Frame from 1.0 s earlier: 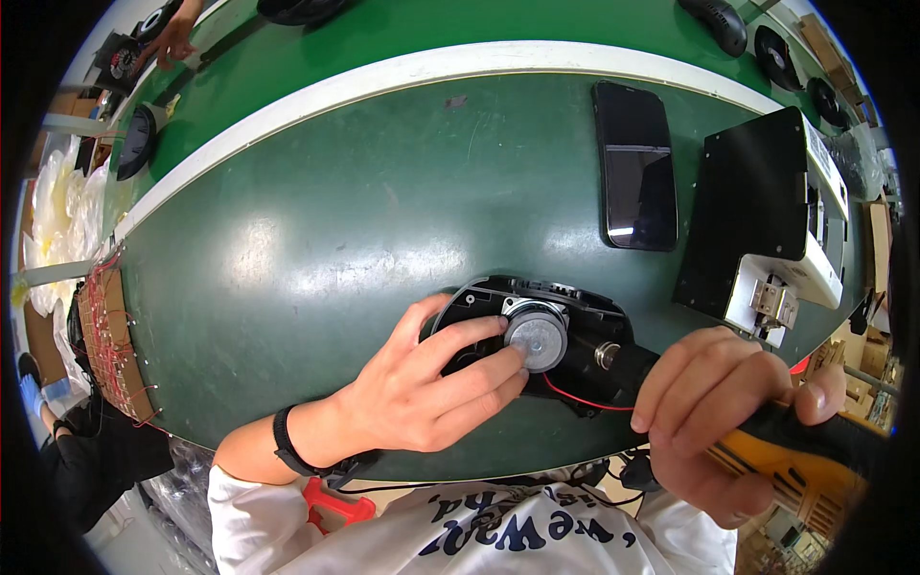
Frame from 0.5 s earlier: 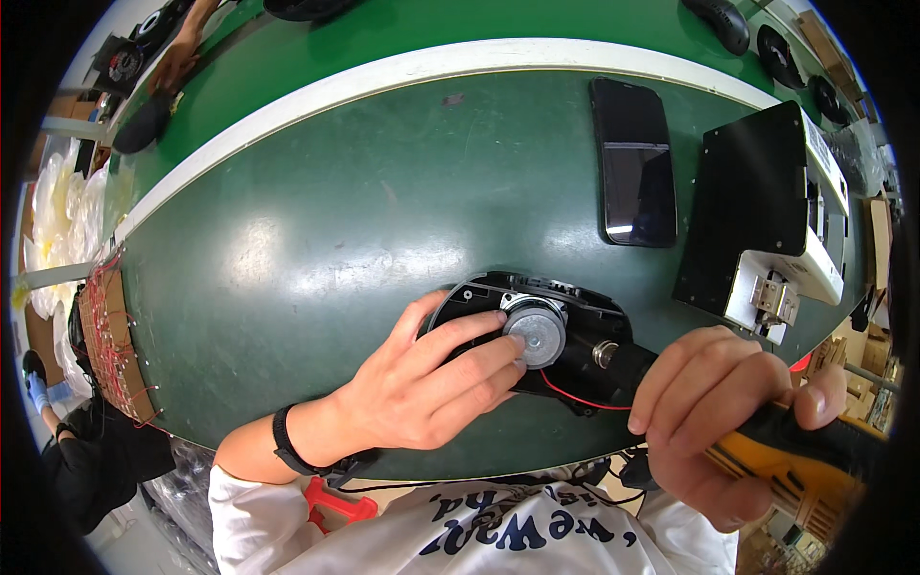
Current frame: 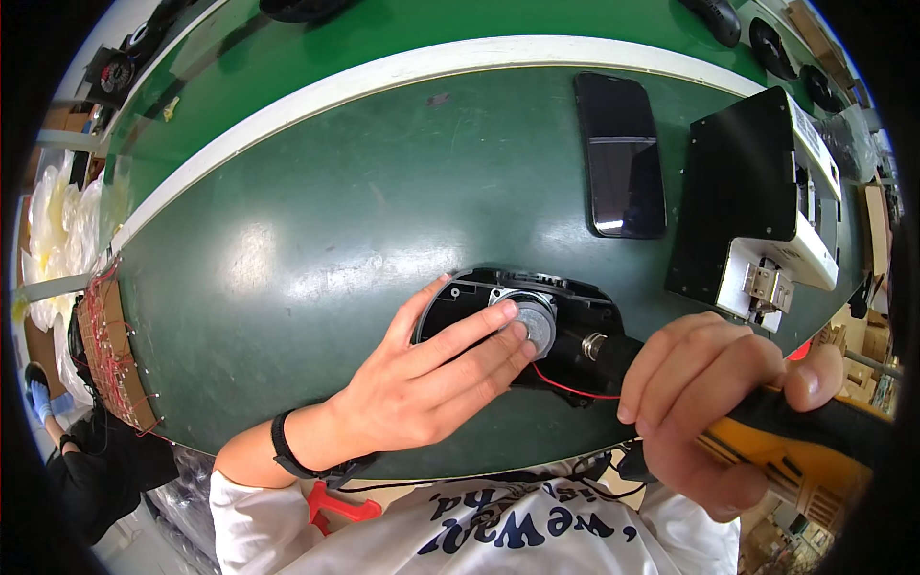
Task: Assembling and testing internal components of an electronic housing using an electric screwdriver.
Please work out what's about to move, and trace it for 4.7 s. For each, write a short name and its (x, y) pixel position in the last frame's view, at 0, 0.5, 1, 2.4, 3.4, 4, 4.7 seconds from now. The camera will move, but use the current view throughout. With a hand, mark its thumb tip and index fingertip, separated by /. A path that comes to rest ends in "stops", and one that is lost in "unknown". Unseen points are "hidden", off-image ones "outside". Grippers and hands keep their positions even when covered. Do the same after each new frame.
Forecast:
yellow and black electric screwdriver: (736, 417) hidden hidden (784, 434) (779, 429) stops
black plastic housing with speaker: (519, 331) (522, 327) (558, 337) (564, 353) (564, 346) stops
left hand: (492, 378)/(518, 349) (484, 381)/(523, 347) (522, 393)/(563, 361) (539, 399)/(578, 384) (533, 397)/(576, 373) (535, 394)/(578, 368) (538, 393)/(583, 370)

